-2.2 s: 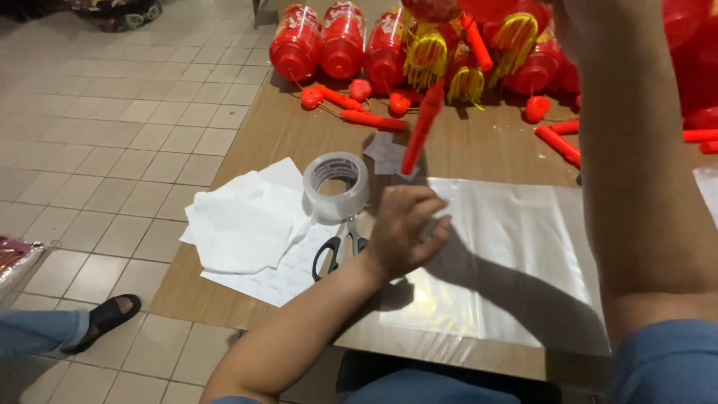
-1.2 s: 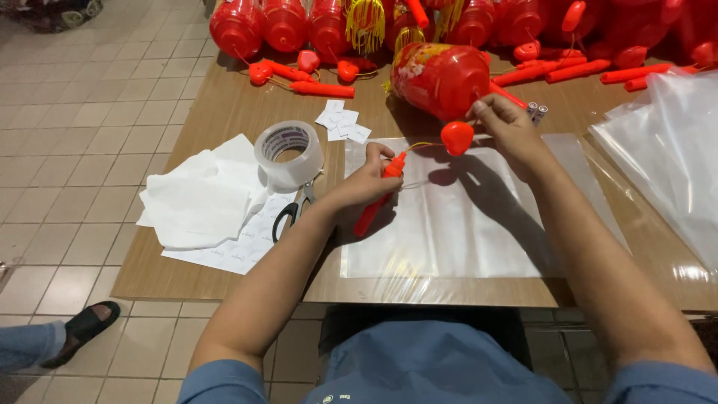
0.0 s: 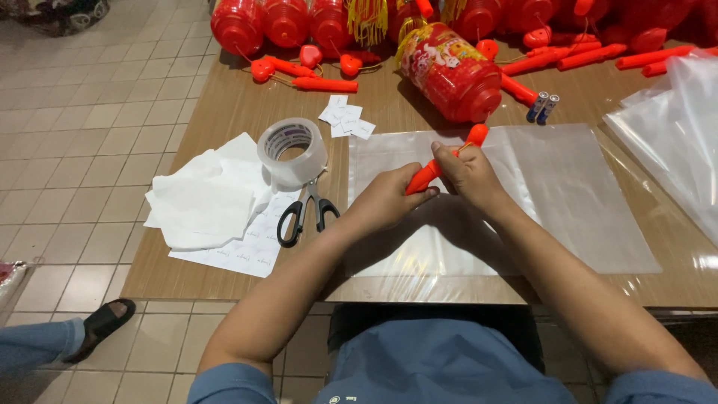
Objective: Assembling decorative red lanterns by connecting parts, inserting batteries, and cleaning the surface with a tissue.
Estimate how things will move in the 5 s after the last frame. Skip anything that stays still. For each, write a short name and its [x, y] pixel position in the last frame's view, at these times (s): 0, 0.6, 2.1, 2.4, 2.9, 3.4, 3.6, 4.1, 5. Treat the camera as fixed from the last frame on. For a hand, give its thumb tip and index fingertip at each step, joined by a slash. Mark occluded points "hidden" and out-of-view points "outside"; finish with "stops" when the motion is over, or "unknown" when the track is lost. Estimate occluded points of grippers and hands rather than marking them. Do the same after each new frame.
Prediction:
red tube handle: [421, 181] [418, 175] [420, 183] [416, 187] [415, 180] [397, 168] [394, 167] [393, 165] [417, 166]
red handle cap: [444, 163] [438, 166] [441, 169] [438, 175] [438, 166] [440, 161] [445, 163] [458, 201] [458, 201]
left hand: [428, 194]/[418, 189] [409, 190]/[409, 179] [417, 205]/[415, 194] [417, 202]/[418, 192] [410, 191]/[407, 186] [419, 179]/[409, 178] [413, 160]/[408, 157] [404, 151]/[403, 153] [422, 171]/[425, 158]
right hand: [433, 143]/[446, 179] [430, 150]/[435, 163] [442, 159]/[435, 159] [430, 168]/[438, 169] [440, 178]/[439, 162] [442, 174]/[441, 163] [453, 168]/[437, 155] [500, 142]/[507, 148] [538, 105]/[553, 89]

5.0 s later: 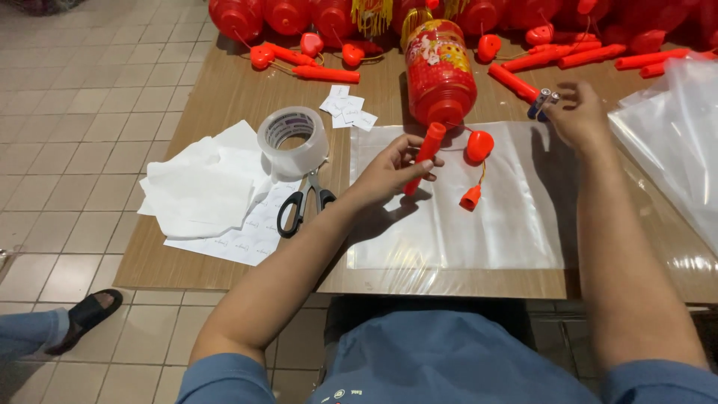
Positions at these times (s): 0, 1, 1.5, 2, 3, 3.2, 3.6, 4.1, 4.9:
red tube handle: [424, 157] [439, 175] [439, 173] [443, 168] stops
blue and white AA battery: [547, 105] [464, 132] hidden hidden hidden hidden hidden hidden hidden
blue and white AA battery: [537, 103] [537, 103] [537, 103] [537, 106] [512, 131] [485, 135] [455, 145] [448, 156] [516, 107]
left hand: [429, 163]/[432, 150] [443, 187]/[446, 163] [445, 184]/[450, 162] [441, 184]/[449, 170] [445, 182]/[450, 171] [443, 182]/[448, 170] [446, 186]/[450, 162] [447, 187]/[451, 165] [438, 186]/[448, 169]
right hand: [543, 100]/[558, 85] [462, 131]/[469, 104] [553, 69]/[561, 60] [534, 106]/[545, 90] [515, 123]/[492, 114] [497, 129]/[489, 114] [466, 145]/[463, 125] [481, 145]/[475, 125] [541, 96]/[524, 91]

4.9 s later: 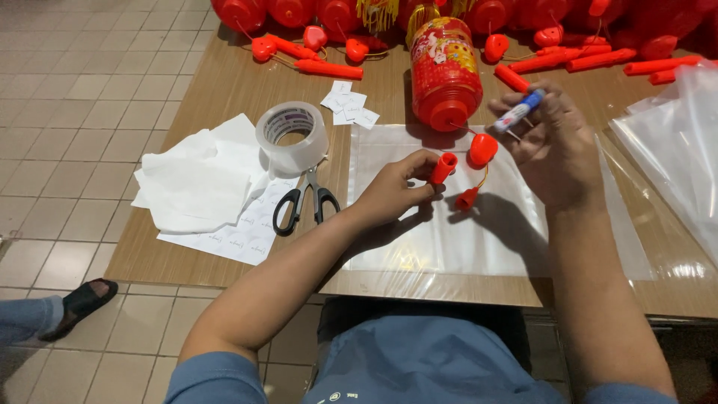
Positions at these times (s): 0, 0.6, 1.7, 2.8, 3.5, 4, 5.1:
red handle cap: [467, 199] [467, 199] [466, 199] [470, 168] stops
blue and white AA battery: [517, 112] [496, 139] [450, 153] hidden hidden hidden hidden
left hand: [434, 189]/[445, 173] [435, 193]/[449, 168] [436, 187]/[452, 162] [426, 178]/[437, 160] [429, 178]/[435, 162] [430, 184]/[438, 162] [429, 175]/[431, 160]
right hand: [542, 102]/[526, 96] [478, 138]/[480, 127] [470, 211]/[459, 189] [467, 182]/[460, 157] [467, 182]/[461, 159] [460, 181]/[454, 162] [461, 173]/[454, 155]

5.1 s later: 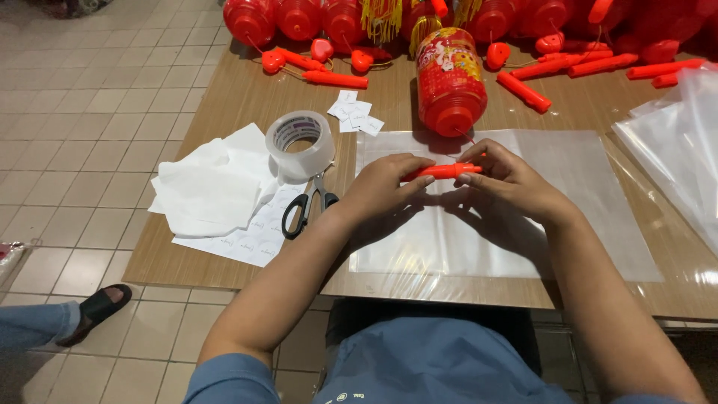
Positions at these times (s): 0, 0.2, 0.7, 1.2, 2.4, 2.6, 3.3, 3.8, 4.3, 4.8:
left hand: [432, 180]/[433, 166] [432, 180]/[434, 164] [432, 179]/[433, 180] [434, 182]/[437, 168] [440, 189]/[442, 167] [430, 169]/[427, 173] [440, 177]/[424, 183] [433, 185]/[438, 170] [435, 199]/[435, 176] [433, 179]/[434, 178]

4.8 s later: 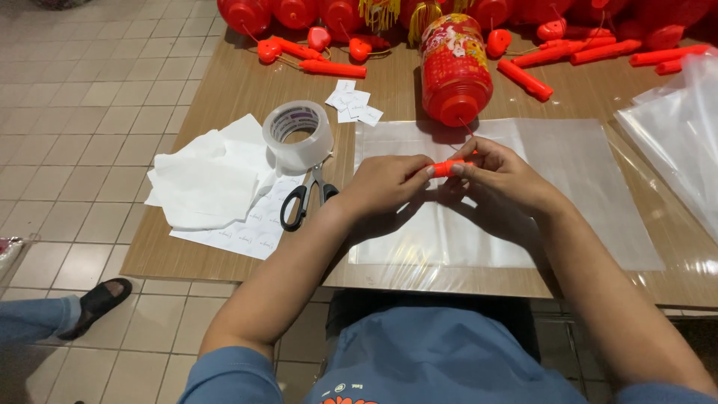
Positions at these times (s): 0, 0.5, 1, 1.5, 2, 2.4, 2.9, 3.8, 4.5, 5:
red tube handle: [435, 169] [434, 163] [436, 166] [426, 170] [439, 171] [425, 176] [434, 177] [428, 131] [490, 164] [461, 183]
red handle cap: [458, 167] [461, 160] [459, 165] [454, 168] [461, 170] [456, 169] [461, 176] [446, 107] [477, 117] [432, 153]
left hand: [432, 171]/[433, 170] [436, 173]/[439, 155] [430, 180]/[436, 156] [425, 176]/[422, 171] [442, 178]/[434, 161] [433, 185]/[428, 180] [441, 191]/[413, 184] [417, 134]/[424, 155] [440, 170]/[440, 185] [425, 135]/[437, 152]
right hand: [452, 167]/[447, 162] [456, 167]/[450, 154] [451, 173]/[443, 164] [448, 183]/[445, 159] [458, 177]/[443, 166] [455, 181]/[445, 160] [457, 191]/[450, 171] [492, 128]/[494, 145] [479, 139]/[462, 145] [454, 169]/[434, 174]

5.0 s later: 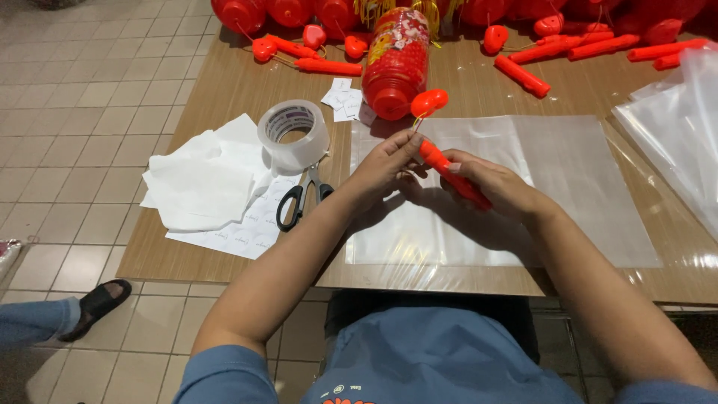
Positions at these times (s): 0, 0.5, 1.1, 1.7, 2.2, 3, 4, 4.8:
red tube handle: [458, 181] [447, 170] [446, 173] [444, 172] [448, 180] [446, 172] [440, 184] [450, 167]
red handle cap: [429, 150] [423, 153] [423, 157] [421, 152] [420, 154] [419, 150] [415, 145] [420, 134]
left hand: [421, 132]/[433, 149] [420, 138]/[431, 146] [427, 145]/[431, 149] [420, 135]/[421, 141] [420, 134]/[419, 140] [420, 133]/[417, 140] [419, 130]/[426, 133] [428, 140]/[430, 130]
right hand: [450, 166]/[431, 172] [445, 166]/[422, 157] [440, 166]/[429, 177] [447, 168]/[428, 169] [439, 172]/[417, 170] [432, 165]/[413, 171] [432, 173]/[412, 168] [442, 152]/[426, 161]

